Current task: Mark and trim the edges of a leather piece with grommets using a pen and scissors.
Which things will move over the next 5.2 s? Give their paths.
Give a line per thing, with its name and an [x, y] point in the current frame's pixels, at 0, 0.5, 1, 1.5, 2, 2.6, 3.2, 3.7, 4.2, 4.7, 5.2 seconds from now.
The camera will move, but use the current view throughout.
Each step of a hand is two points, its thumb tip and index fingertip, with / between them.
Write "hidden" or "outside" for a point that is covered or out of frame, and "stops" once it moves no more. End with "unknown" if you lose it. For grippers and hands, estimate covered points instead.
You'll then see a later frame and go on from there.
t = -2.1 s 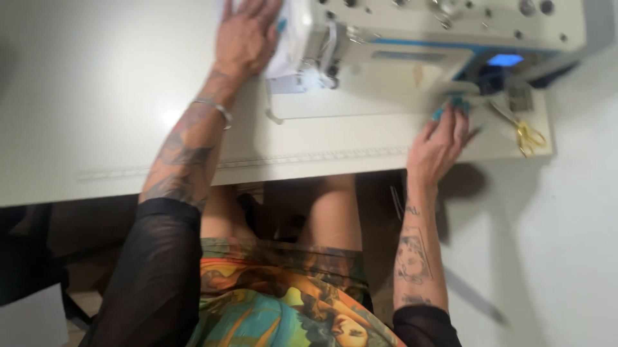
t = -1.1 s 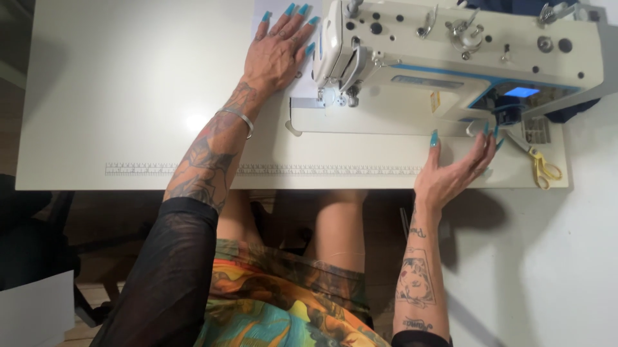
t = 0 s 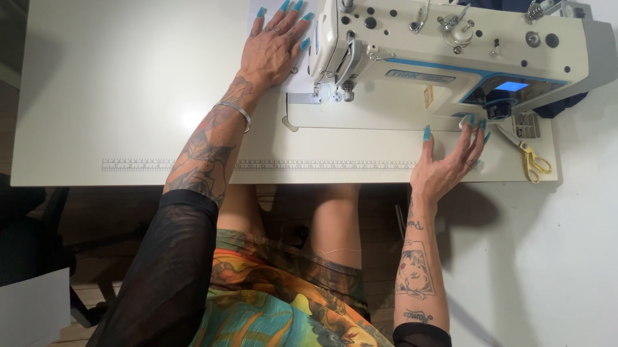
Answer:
white leather piece with grommets: [282, 35] [281, 31] [280, 33] [275, 4] [274, 15] [238, 32] [218, 108] [216, 111] [215, 115] [218, 111] [220, 98]
left hand: [305, 41]/[307, 17] [302, 41]/[306, 18] [306, 39]/[309, 11] [301, 39]/[309, 14] [283, 57]/[305, 43] [297, 78]/[291, 43] [291, 130]/[303, 102] stops
right hand: [430, 134]/[465, 123] [430, 134]/[465, 123] [432, 135]/[467, 123] [433, 140]/[475, 120] [422, 180]/[448, 167] [339, 180]/[350, 158] [302, 163]/[312, 129] [300, 162]/[310, 127] [302, 166]/[312, 130] [300, 164]/[312, 128] [305, 161]/[313, 123]

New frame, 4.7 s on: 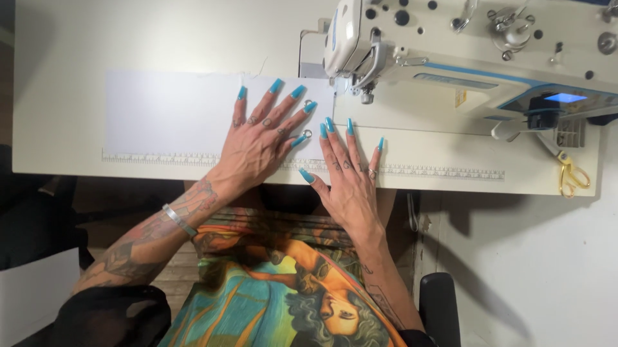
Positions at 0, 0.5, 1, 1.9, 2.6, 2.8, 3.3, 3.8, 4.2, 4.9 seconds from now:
white leather piece with grommets: [218, 117] [220, 103] [224, 106] [216, 112] [219, 114] [219, 114] [219, 114] [216, 112] [218, 115] [213, 128]
left hand: [300, 138]/[313, 105] [300, 137]/[311, 103] [301, 136]/[314, 101] [311, 129]/[316, 94] [310, 132]/[317, 96] [310, 131]/[318, 97] [309, 131]/[317, 96] [311, 132]/[317, 97] [310, 133]/[318, 98] [310, 147]/[313, 109]
right hand: [304, 176]/[321, 135] [310, 174]/[321, 132] [310, 175]/[324, 132] [305, 172]/[318, 132] [307, 174]/[321, 132] [308, 173]/[321, 131] [307, 173]/[321, 131] [307, 175]/[321, 133] [306, 181]/[319, 139] [334, 181]/[348, 140]

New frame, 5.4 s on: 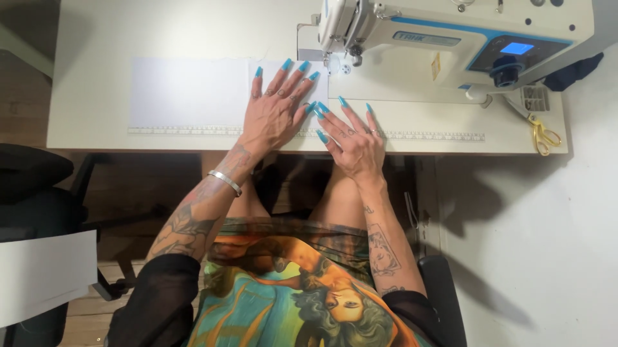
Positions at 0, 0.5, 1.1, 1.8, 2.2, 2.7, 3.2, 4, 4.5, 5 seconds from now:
white leather piece with grommets: [229, 93] [225, 97] [229, 101] [230, 76] [229, 62] [234, 45] [232, 28] [223, 90] [231, 78] [241, 82]
left hand: [313, 106]/[315, 77] [312, 110]/[314, 80] [314, 114]/[315, 83] [312, 93]/[315, 63] [313, 79]/[315, 49] [311, 62]/[314, 35] [310, 44]/[314, 17] [291, 48]/[285, 22] [284, 63]/[300, 40] [286, 57]/[305, 41]
right hand: [325, 139]/[319, 118] [323, 145]/[319, 123] [326, 150]/[320, 126] [318, 135]/[319, 107] [319, 120]/[321, 93] [316, 122]/[321, 99] [316, 123]/[321, 103] [324, 120]/[337, 95] [326, 114]/[339, 91] [340, 114]/[340, 95]

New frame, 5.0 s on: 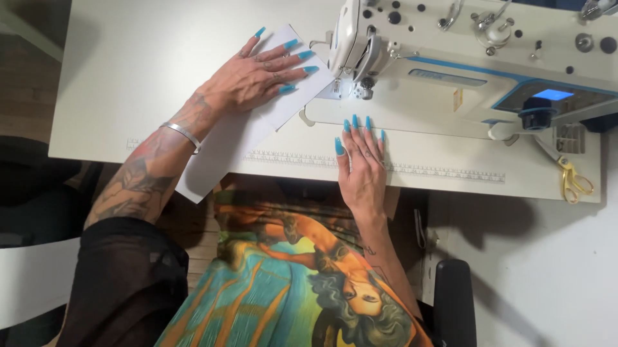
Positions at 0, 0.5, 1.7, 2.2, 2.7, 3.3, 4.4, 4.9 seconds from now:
white leather piece with grommets: [241, 111] [280, 161] [299, 159] stops
left hand: [291, 87]/[313, 70] [308, 126]/[318, 98] [317, 129]/[322, 97] [316, 128]/[319, 97] [315, 128]/[319, 96] [317, 134]/[319, 100] [312, 145]/[315, 113] [314, 140]/[317, 108]
right hand: [344, 150]/[346, 130] [335, 150]/[341, 124] [325, 146]/[328, 119] [323, 145]/[327, 120] [323, 145]/[326, 120] [337, 158]/[330, 135] [322, 175]/[327, 148] [327, 171]/[328, 148]

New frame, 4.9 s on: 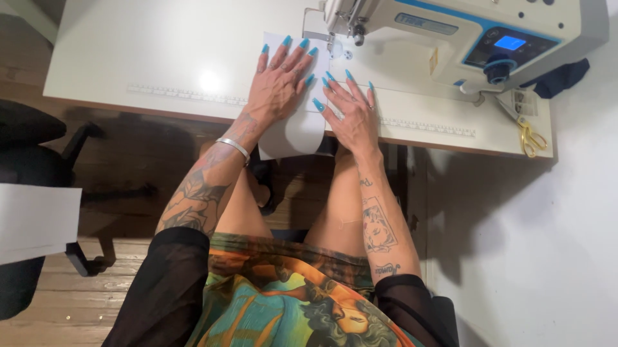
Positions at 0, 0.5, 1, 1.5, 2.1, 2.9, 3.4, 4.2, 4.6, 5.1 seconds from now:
white leather piece with grommets: [293, 102] [296, 94] [297, 83] [295, 72] [294, 61] [292, 52] [295, 50] [296, 47] [300, 50] [264, 68]
left hand: [310, 80]/[312, 53] [312, 68]/[314, 39] [312, 53]/[314, 27] [312, 39]/[315, 16] [311, 23]/outside [311, 14]/outside [311, 8]/outside outside outside [242, 27]/[217, 5]
right hand: [322, 108]/[323, 89] [351, 95]/[353, 79] [358, 90]/[361, 77] [359, 89]/[361, 76] [356, 85]/[359, 75] [353, 86]/[356, 75] [355, 83]/[358, 71] [349, 113]/[353, 93] [397, 112]/[399, 97] [500, 151]/[508, 141]

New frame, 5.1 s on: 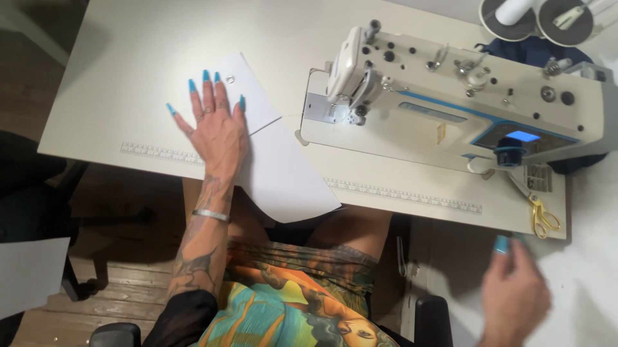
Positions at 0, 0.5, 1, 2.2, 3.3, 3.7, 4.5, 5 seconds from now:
white leather piece with grommets: [261, 140] [227, 160] [235, 156] [233, 152] [237, 150] [231, 156] [244, 151] [223, 160]
gold-handled scissors: [538, 210] [538, 210] [537, 207] [525, 203] [519, 205] [517, 204] [532, 203] [517, 210]
left hand: [240, 102]/[217, 77] [205, 138]/[189, 113] [231, 150]/[188, 154] [238, 150]/[237, 139] [236, 148]/[235, 140] [243, 148]/[242, 121] [260, 146]/[245, 119] [237, 139]/[219, 109]
right hand: [504, 252]/[514, 241] [547, 233]/[553, 215] [551, 233]/[558, 212] [523, 221]/[538, 199] [513, 208]/[529, 198] [448, 199]/[453, 183] [557, 235]/[559, 217] [527, 234]/[538, 222]

